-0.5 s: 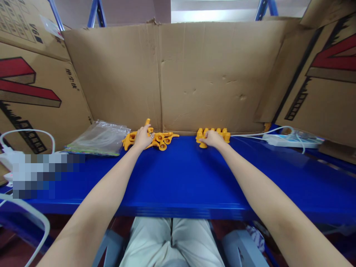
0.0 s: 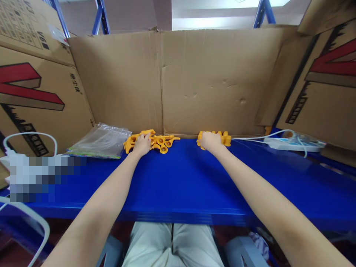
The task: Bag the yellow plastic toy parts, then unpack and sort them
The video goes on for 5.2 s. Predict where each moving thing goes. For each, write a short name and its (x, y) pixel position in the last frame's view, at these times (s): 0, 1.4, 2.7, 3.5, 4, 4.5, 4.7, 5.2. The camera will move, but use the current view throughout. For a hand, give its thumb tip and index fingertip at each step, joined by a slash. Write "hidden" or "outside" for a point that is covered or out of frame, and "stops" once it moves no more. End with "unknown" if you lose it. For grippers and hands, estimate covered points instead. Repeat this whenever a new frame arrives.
yellow T-handle corkscrew: hidden (179, 131) (168, 136) (168, 140) (148, 131) (144, 137) hidden hidden
yellow flared plastic sleeve: hidden (190, 136) (182, 141) (187, 127) (214, 145) stops
left hand: (150, 139)/(150, 133) (164, 140)/(166, 127) (167, 141)/(171, 136) (166, 145)/(166, 141) (147, 136)/(150, 131) (147, 138)/(148, 135) (149, 139)/(150, 135) (150, 142)/(151, 135)
right hand: (200, 141)/(202, 138) (191, 139)/(189, 135) (179, 143)/(179, 139) (188, 126)/(185, 126) (211, 145)/(215, 144) (202, 134)/(203, 135) (179, 145)/(179, 141) (161, 138)/(161, 140)

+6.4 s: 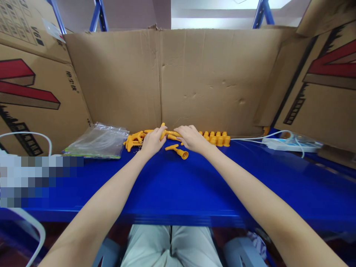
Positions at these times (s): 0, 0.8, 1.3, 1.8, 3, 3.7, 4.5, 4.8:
yellow T-handle corkscrew: (164, 131) (166, 147) (152, 128) (142, 137) hidden hidden hidden hidden
yellow flared plastic sleeve: (177, 134) (180, 137) (221, 135) hidden (219, 144) stops
yellow T-handle corkscrew: (172, 148) (172, 148) (172, 148) (172, 148) (173, 148) (166, 139) (165, 147) (165, 143)
yellow flared plastic sleeve: (182, 154) (182, 154) (182, 154) (182, 154) (181, 156) (181, 141) (179, 139) (179, 142)
left hand: (165, 136)/(167, 128) (170, 143)/(169, 148) (155, 132)/(156, 129) (145, 139)/(143, 132) (154, 139)/(153, 131) (169, 147)/(171, 137) (169, 148)/(167, 149) (167, 147)/(166, 147)
right hand: (177, 138)/(174, 133) (184, 132)/(179, 133) (216, 134)/(220, 131) unknown

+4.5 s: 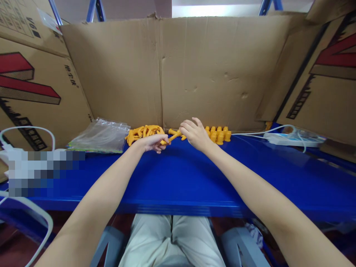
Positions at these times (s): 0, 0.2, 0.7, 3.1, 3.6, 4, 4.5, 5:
yellow flared plastic sleeve: (179, 133) (180, 137) (182, 135) (228, 140) stops
yellow T-handle corkscrew: (184, 138) hidden hidden (170, 129) (163, 128) (167, 135) (167, 130) (145, 135)
yellow flared plastic sleeve: (172, 132) (172, 132) (172, 132) (179, 116) (182, 126) (186, 136) (200, 120) (204, 145)
left hand: (169, 143)/(167, 143) (168, 141)/(167, 142) (171, 141)/(170, 141) (166, 132)/(165, 123) (165, 132)/(167, 126) (168, 137)/(170, 133) (169, 138)/(167, 139) (145, 134)/(148, 130)
right hand: (183, 131)/(179, 132) (180, 138)/(178, 133) (186, 134)/(184, 132) (172, 124)/(171, 122) (177, 124)/(177, 126) (184, 139)/(184, 137) (198, 122)/(200, 119) (200, 145)/(206, 145)

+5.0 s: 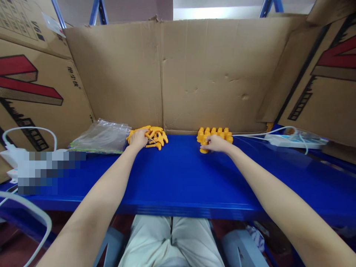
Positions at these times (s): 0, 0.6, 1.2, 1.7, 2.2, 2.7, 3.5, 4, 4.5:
yellow flared plastic sleeve: (204, 146) (201, 146) (195, 135) (190, 141) (189, 141) (187, 141) stops
yellow T-handle corkscrew: hidden (140, 134) (161, 136) (161, 140) (164, 141) stops
left hand: (145, 135)/(149, 131) (144, 136)/(147, 133) (161, 138)/(160, 133) (163, 143)/(162, 139) (166, 144)/(165, 140) (169, 144)/(168, 140) (169, 144)/(169, 141) (169, 143)/(169, 140) (172, 142)/(168, 140)
right hand: (201, 146)/(207, 146) (198, 152)/(200, 150) (196, 139)/(195, 135) (191, 145)/(190, 141) (191, 144)/(189, 141) (188, 145)/(186, 140) (187, 136)/(188, 139) (187, 137)/(190, 143) (188, 137)/(188, 142)

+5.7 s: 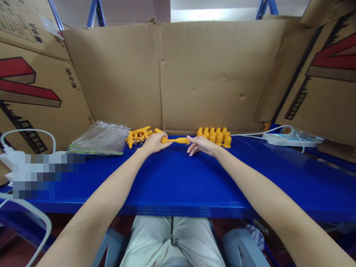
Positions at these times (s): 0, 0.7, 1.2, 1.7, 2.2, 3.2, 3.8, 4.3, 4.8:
yellow flared plastic sleeve: (184, 140) (183, 140) (183, 141) (183, 141) (183, 141) (182, 140) (189, 134) (191, 135) (193, 134)
left hand: (171, 142)/(167, 140) (171, 143)/(167, 140) (171, 143)/(168, 140) (171, 143)/(168, 140) (172, 144)/(168, 140) (170, 142)/(167, 139) (167, 140)/(167, 132) (167, 142)/(167, 136) (167, 143)/(167, 139)
right hand: (187, 136)/(185, 144) (187, 134)/(186, 146) (187, 133)/(187, 146) (187, 133)/(187, 146) (187, 134)/(188, 146) (185, 136)/(182, 137) (189, 140)/(184, 139) (189, 143)/(188, 145) (192, 142)/(188, 144)

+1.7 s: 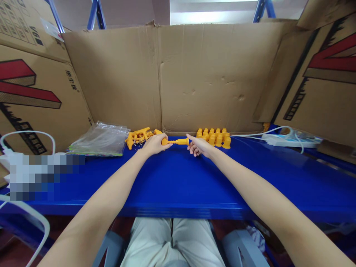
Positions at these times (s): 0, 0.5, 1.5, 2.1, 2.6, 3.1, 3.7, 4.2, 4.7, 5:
yellow flared plastic sleeve: (182, 142) (183, 142) (182, 141) (188, 135) (190, 136) stops
left hand: (171, 144)/(167, 141) (171, 145)/(168, 141) (170, 143)/(166, 140) (166, 141)/(166, 133) (167, 143)/(167, 137) (166, 144)/(167, 140) (159, 145)/(163, 139) (156, 144)/(162, 139) (154, 128)/(148, 118) (151, 128)/(145, 124)
right hand: (187, 134)/(187, 147) (187, 135)/(188, 147) (184, 137)/(181, 138) (188, 141)/(183, 140) (188, 144)/(188, 146) (191, 143)/(188, 145) (202, 133)/(201, 133) (202, 139)/(200, 139) (204, 140)/(202, 139) (199, 139)/(194, 139)

